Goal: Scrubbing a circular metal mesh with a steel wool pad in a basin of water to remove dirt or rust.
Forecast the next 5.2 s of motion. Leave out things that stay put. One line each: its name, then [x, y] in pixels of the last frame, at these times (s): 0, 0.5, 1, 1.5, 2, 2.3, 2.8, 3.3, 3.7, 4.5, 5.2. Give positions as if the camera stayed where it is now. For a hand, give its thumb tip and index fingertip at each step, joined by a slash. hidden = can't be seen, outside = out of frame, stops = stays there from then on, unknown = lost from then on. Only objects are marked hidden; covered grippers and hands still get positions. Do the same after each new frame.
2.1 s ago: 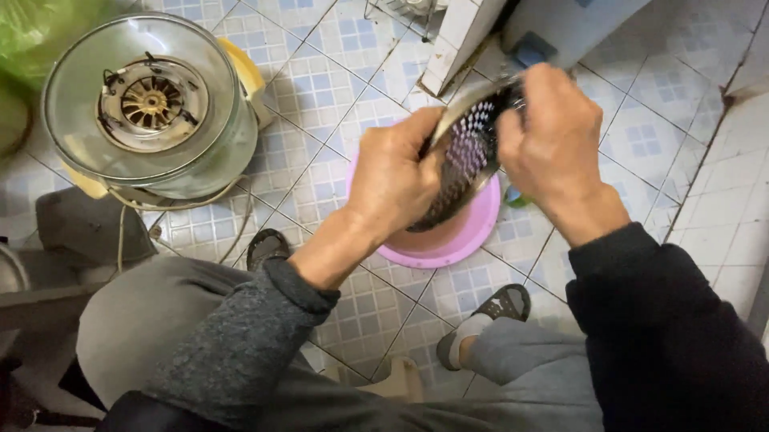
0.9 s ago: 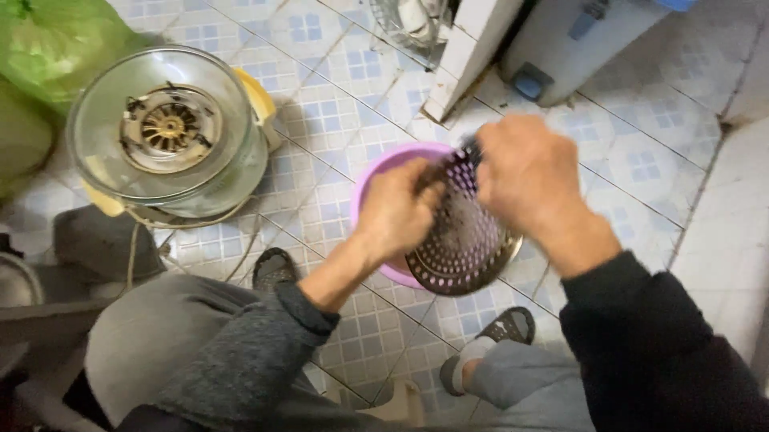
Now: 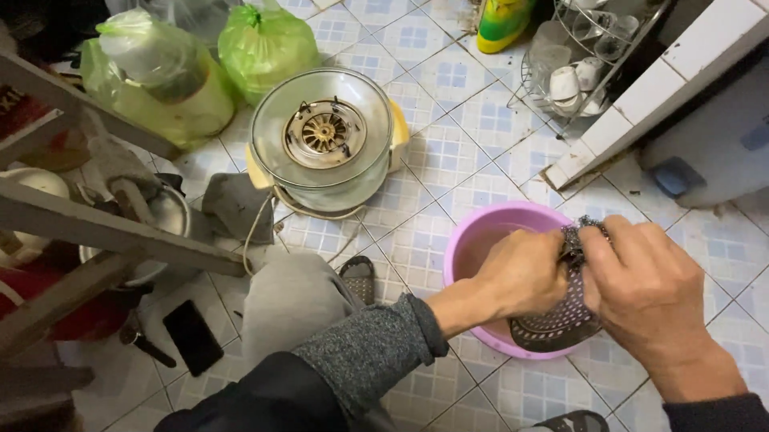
round perforated metal mesh: [558, 298] [557, 305] [573, 296] [569, 300] [574, 288] [564, 297] [556, 302] [576, 293] [602, 263] [583, 276] [588, 277]
steel wool pad: [582, 240] [600, 246] [633, 257] [618, 245] [633, 256] [617, 246] [580, 245] [627, 243] [665, 252] [635, 229] [660, 237]
left hand: [562, 263]/[556, 264] [557, 268]/[556, 274] [567, 266]/[558, 264] [563, 266]/[560, 263] [566, 258]/[563, 255] [561, 264]/[560, 256] [562, 261]/[567, 254] [566, 260]/[565, 252] [570, 249]/[568, 242] [572, 251]/[574, 250] [578, 253]/[578, 251]
right hand: [608, 251]/[590, 237] [611, 261]/[609, 240] [633, 260]/[639, 245] [628, 256]/[626, 239] [642, 256]/[647, 249] [618, 256]/[626, 249] [607, 251]/[600, 253] [633, 250]/[638, 237] [689, 246]/[680, 237] [648, 248]/[642, 237] [667, 249]/[674, 230]

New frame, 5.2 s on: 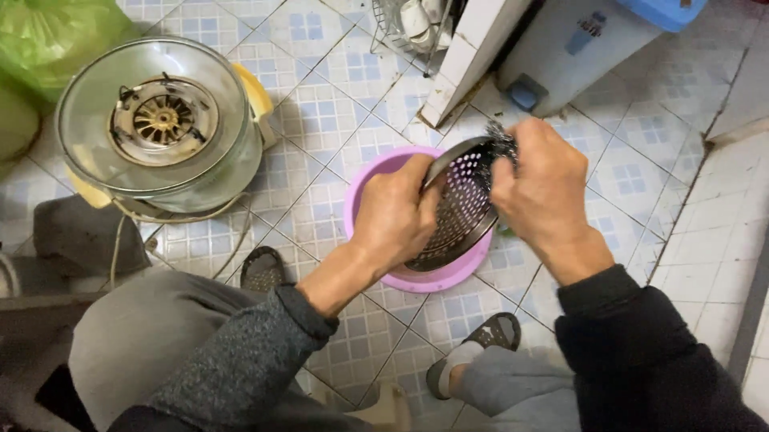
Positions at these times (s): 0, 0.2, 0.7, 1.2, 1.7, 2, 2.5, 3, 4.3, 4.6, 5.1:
round perforated metal mesh: [452, 204] [442, 222] [460, 192] [456, 198] [452, 204] [459, 196] [462, 187] [448, 225] [481, 153] [476, 155] [468, 179]
steel wool pad: [500, 150] [444, 164] [506, 142] [502, 142] [485, 144] [505, 163] [513, 171] [452, 158] [546, 118] [533, 116] [518, 130]
left hand: [438, 185]/[439, 182] [432, 197]/[427, 191] [444, 182]/[444, 175] [434, 187]/[435, 186] [441, 187]/[442, 186] [435, 180]/[434, 182] [433, 176]/[435, 168] [440, 194]/[431, 195] [453, 160]/[451, 144] [445, 166]/[453, 146] [444, 175]/[430, 187]
right hand: [508, 160]/[508, 141] [465, 170]/[451, 167] [515, 156]/[514, 134] [508, 157]/[512, 140] [506, 158]/[494, 150] [513, 158]/[513, 143] [515, 166]/[517, 156] [470, 167]/[462, 169] [550, 128]/[562, 104] [541, 128]/[543, 117] [526, 143]/[528, 129]

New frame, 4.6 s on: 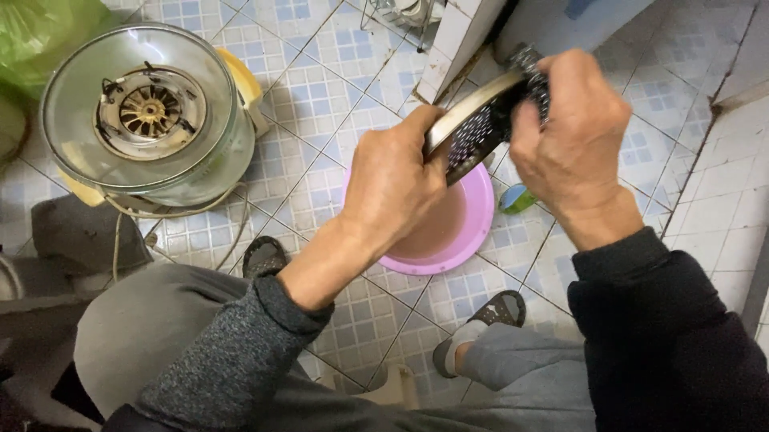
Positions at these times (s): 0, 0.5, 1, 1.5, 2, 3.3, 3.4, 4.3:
round perforated metal mesh: [472, 130] [464, 155] [454, 167] [460, 151] [455, 187] [465, 158] [461, 149] [439, 146]
steel wool pad: [531, 84] [515, 101] [491, 112] [518, 133] [493, 127] [520, 109] [517, 99] [500, 148]
left hand: [440, 142]/[448, 122] [440, 153]/[425, 166] [425, 166]/[436, 156] [433, 162]/[431, 138] [435, 169]/[434, 169] [430, 160]/[430, 151] [425, 155]/[428, 148] [391, 137]/[400, 122]
right hand: [540, 97]/[542, 85] [525, 114]/[526, 99] [509, 129]/[497, 113] [525, 126]/[524, 104] [503, 133]/[499, 110] [529, 118]/[527, 99] [530, 109]/[529, 95] [489, 144]/[509, 123]

